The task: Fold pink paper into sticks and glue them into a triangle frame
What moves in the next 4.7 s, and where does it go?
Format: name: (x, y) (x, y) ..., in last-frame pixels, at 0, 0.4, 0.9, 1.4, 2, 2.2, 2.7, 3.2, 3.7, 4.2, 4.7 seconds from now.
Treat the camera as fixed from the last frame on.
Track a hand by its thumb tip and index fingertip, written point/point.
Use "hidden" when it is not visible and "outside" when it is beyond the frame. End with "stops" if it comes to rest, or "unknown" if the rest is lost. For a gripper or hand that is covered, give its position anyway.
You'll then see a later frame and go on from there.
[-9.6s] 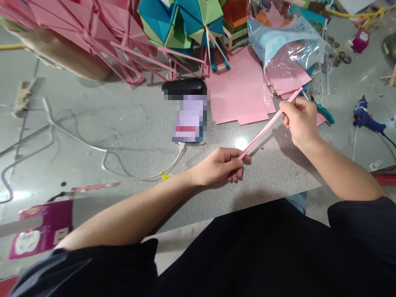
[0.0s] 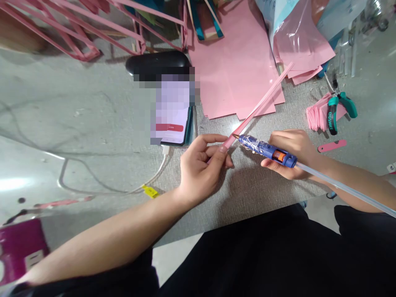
folded pink paper stick: (252, 115) (253, 116) (252, 114) (255, 149) (254, 138) (252, 139) (251, 142) (250, 142) (249, 142) (255, 143) (256, 144)
blue hot glue gun: (267, 150) (264, 154) (273, 153) (277, 121) (274, 125) (275, 127) (269, 132) (258, 140) (256, 140) (261, 135) (259, 136)
left hand: (229, 146)/(226, 141) (232, 147)/(223, 139) (228, 149)/(223, 138) (236, 163)/(242, 162) (224, 154)/(230, 154) (225, 151)/(229, 151) (223, 151)/(227, 154) (231, 153)/(237, 152) (234, 143)/(234, 156) (236, 150)/(237, 153) (244, 156)/(247, 145)
right hand: (256, 165)/(276, 158) (255, 169)/(271, 161) (267, 175)/(268, 159) (266, 131)/(267, 132) (274, 131)/(276, 131) (274, 133)/(277, 133) (258, 139)/(272, 138) (250, 145)/(263, 146) (249, 146)/(261, 146) (251, 142)/(267, 143) (247, 143)/(266, 144)

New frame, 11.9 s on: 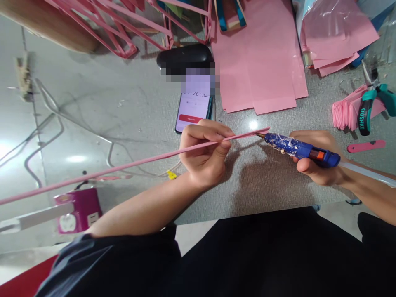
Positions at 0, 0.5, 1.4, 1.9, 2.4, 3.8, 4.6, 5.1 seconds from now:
folded pink paper stick: (155, 158) (147, 151) (131, 146) (171, 179) (195, 197) (241, 186) (236, 181) (235, 181)
blue hot glue gun: (301, 149) (302, 149) (329, 140) outside outside outside stops
left hand: (232, 143)/(214, 140) (222, 138)/(210, 141) (214, 132)/(199, 138) (250, 159)/(241, 164) (258, 173)/(259, 180) (264, 173)/(264, 176) (259, 165)/(265, 166) (261, 161)/(273, 159)
right hand: (294, 166)/(304, 165) (294, 167)/(305, 165) (316, 152)/(307, 154) outside outside (284, 147)/(281, 153) (283, 146)/(283, 154) (284, 148)/(288, 157)

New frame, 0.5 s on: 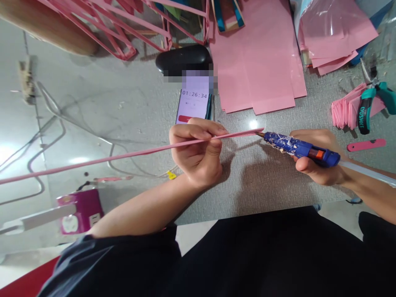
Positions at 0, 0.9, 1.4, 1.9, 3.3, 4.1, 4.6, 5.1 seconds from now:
folded pink paper stick: (145, 152) (130, 147) (170, 180) (194, 197) (241, 186) (235, 181) stops
blue hot glue gun: (300, 148) (325, 139) outside outside outside outside outside hidden
left hand: (220, 138)/(209, 141) (212, 132)/(198, 139) (248, 159)/(240, 163) (257, 172)/(258, 179) (263, 173)/(263, 176) (259, 164)/(265, 166) (261, 161)/(272, 158) (266, 168)/(267, 159)
right hand: (292, 166)/(305, 164) (314, 151)/(306, 154) outside outside (283, 147)/(281, 152) (282, 145)/(282, 154) (283, 148)/(288, 156) (294, 151)/(296, 162)

